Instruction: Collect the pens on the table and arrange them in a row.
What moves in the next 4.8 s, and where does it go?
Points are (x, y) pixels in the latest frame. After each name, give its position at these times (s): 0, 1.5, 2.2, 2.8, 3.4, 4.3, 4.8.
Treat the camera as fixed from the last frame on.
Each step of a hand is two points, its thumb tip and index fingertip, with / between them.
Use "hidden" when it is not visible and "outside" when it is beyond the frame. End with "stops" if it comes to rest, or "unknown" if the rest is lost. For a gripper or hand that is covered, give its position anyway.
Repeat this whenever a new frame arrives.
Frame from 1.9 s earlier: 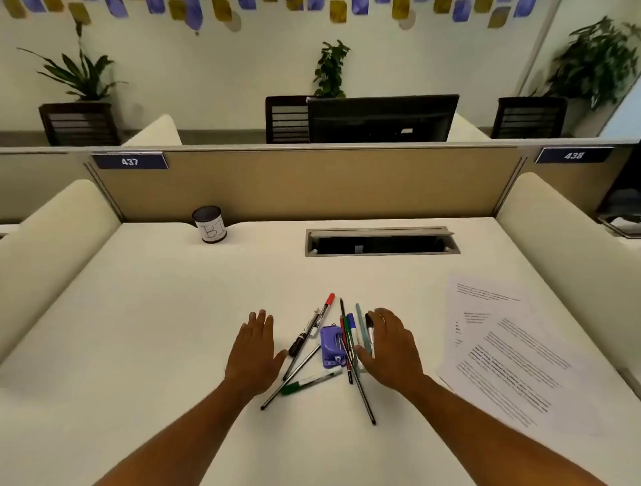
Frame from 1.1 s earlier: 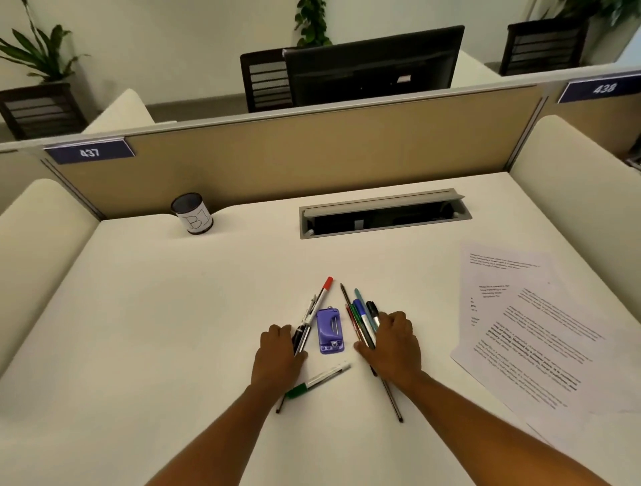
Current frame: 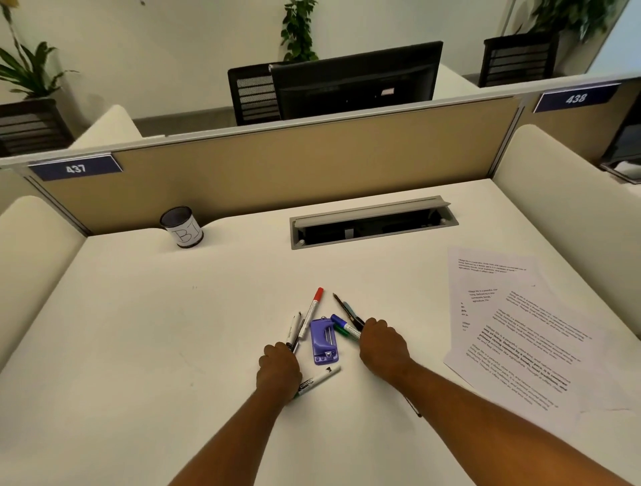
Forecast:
bunch of pens: (335, 343) (300, 303) (334, 288) (291, 343) (259, 328) (208, 308) (210, 295)
left hand: (289, 366)/(282, 353) (308, 370)/(290, 369) (302, 379)/(281, 375) (281, 358)/(289, 364) (257, 360)/(244, 336) (197, 296)/(233, 301) (227, 290)/(208, 277)
right hand: (368, 338)/(372, 329) (283, 302)/(308, 296) (326, 290)/(327, 298) (285, 340)/(287, 344) (251, 327)/(246, 327) (195, 319)/(209, 310) (237, 299)/(220, 292)

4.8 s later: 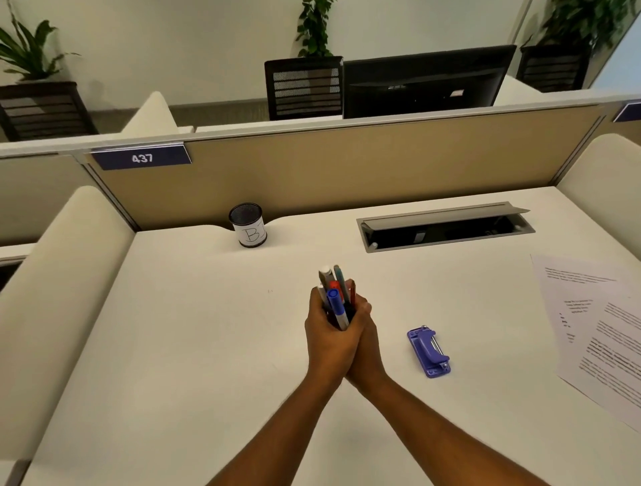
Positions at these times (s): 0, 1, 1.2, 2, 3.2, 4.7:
bunch of pens: (338, 303) (347, 318) (358, 314) (370, 376) (276, 316) (249, 280)
left hand: (367, 298)/(341, 282) (366, 322)/(321, 299) (364, 346)/(336, 323) (339, 442)/(319, 427) (260, 319)/(263, 317) (254, 313)/(224, 274)
right hand: (354, 307)/(329, 298) (335, 326)/(341, 318) (342, 317)/(351, 310) (359, 390)/(371, 368) (264, 313)/(264, 305) (248, 312)/(266, 270)

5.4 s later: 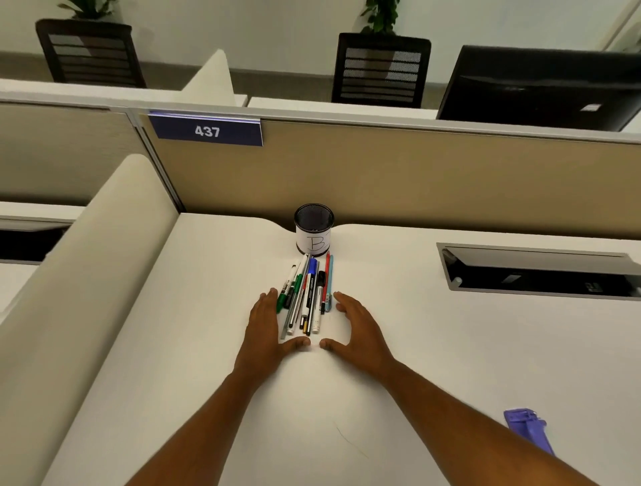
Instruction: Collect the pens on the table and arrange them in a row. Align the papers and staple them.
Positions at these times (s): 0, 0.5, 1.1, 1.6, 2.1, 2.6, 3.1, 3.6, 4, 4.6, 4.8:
stack of printed papers: outside outside outside outside outside (602, 436) (579, 433) (578, 427) (586, 435) (604, 391) (595, 406)
left hand: (310, 336)/(272, 290) (327, 375)/(293, 335) (493, 435)/(453, 376) outside/(628, 436) outside/(630, 467) outside outside outside outside outside/(628, 466) outside
right hand: (320, 342)/(337, 295) (360, 374)/(367, 343) (529, 426)/(526, 401) outside outside outside outside outside outside outside outside

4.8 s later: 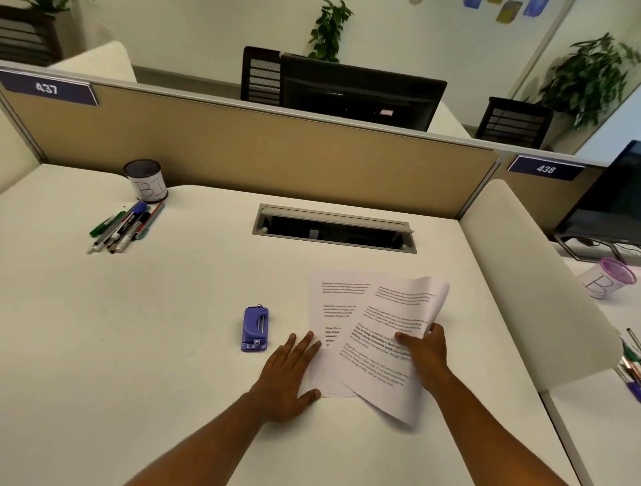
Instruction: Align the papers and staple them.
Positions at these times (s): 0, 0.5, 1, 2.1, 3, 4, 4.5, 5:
stack of printed papers: (379, 341) (363, 339) (361, 333) (370, 320) (361, 287) (357, 297) (356, 292) (377, 275)
left hand: (319, 389)/(317, 341) (318, 391)/(320, 346) (318, 391)/(319, 345) (318, 324)/(294, 307) (334, 274)/(319, 258) (321, 281)/(319, 268) (316, 293)/(315, 279) (303, 305)/(277, 299)
right hand: (396, 339)/(416, 329) (375, 330)/(399, 320) (367, 323)/(379, 322) (391, 342)/(396, 326) (391, 295)/(405, 284) (382, 298)/(393, 290) (379, 306)/(391, 291) (389, 305)/(399, 294)

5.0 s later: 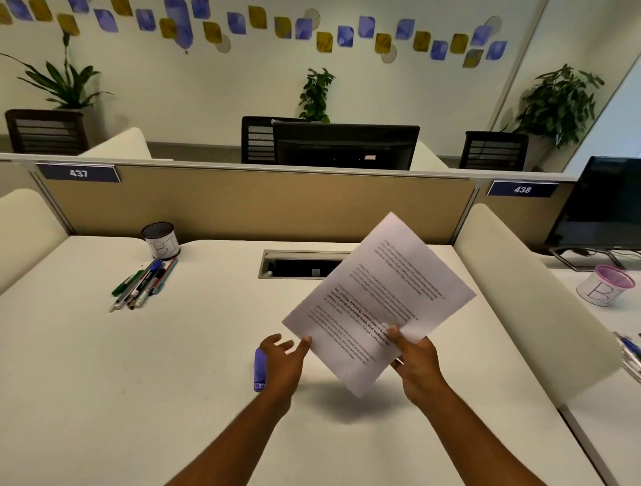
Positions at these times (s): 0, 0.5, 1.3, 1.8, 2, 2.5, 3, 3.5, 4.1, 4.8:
stack of printed papers: (376, 304) (354, 319) (358, 320) (363, 331) (360, 336) (352, 318) (346, 308) (361, 325) (375, 318) (351, 317)
left hand: (308, 337)/(284, 335) (299, 326)/(293, 313) (300, 324)/(294, 312) (306, 336)/(301, 325) (303, 345)/(298, 332) (311, 320)/(287, 322) (311, 310)/(310, 303) (322, 313)/(320, 307) (317, 332)/(294, 317) (288, 324)/(289, 317)
right hand: (388, 329)/(396, 318) (394, 336)/(403, 323) (400, 333)/(412, 324) (399, 342)/(413, 330) (405, 344)/(409, 342) (387, 338)/(391, 325) (395, 330)/(399, 315) (383, 329)/(391, 317) (388, 332)/(393, 322) (411, 322)/(411, 312)

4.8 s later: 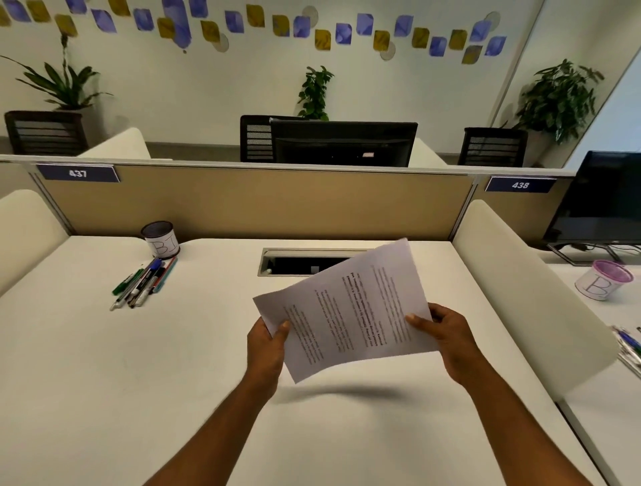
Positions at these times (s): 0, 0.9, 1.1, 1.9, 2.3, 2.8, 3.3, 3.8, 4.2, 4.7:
stack of printed papers: (349, 313) (361, 344) (385, 338) (363, 310) (363, 324) (358, 325) (340, 332) (328, 359) (335, 369) (329, 371)
left hand: (287, 320)/(288, 313) (301, 337)/(294, 330) (302, 329)/(269, 326) (312, 304)/(318, 296) (314, 324)/(319, 323) (303, 322)/(310, 320) (289, 321)/(294, 322) (274, 347)/(274, 351) (247, 348)/(247, 350) (264, 354)/(256, 352)
right hand: (408, 317)/(409, 308) (409, 347)/(411, 345) (411, 337)/(414, 331) (393, 322)/(395, 313) (387, 334)/(391, 326) (392, 330)/(393, 323) (378, 330)/(377, 327) (367, 362)/(365, 358) (368, 372)/(367, 370) (360, 369)/(360, 367)

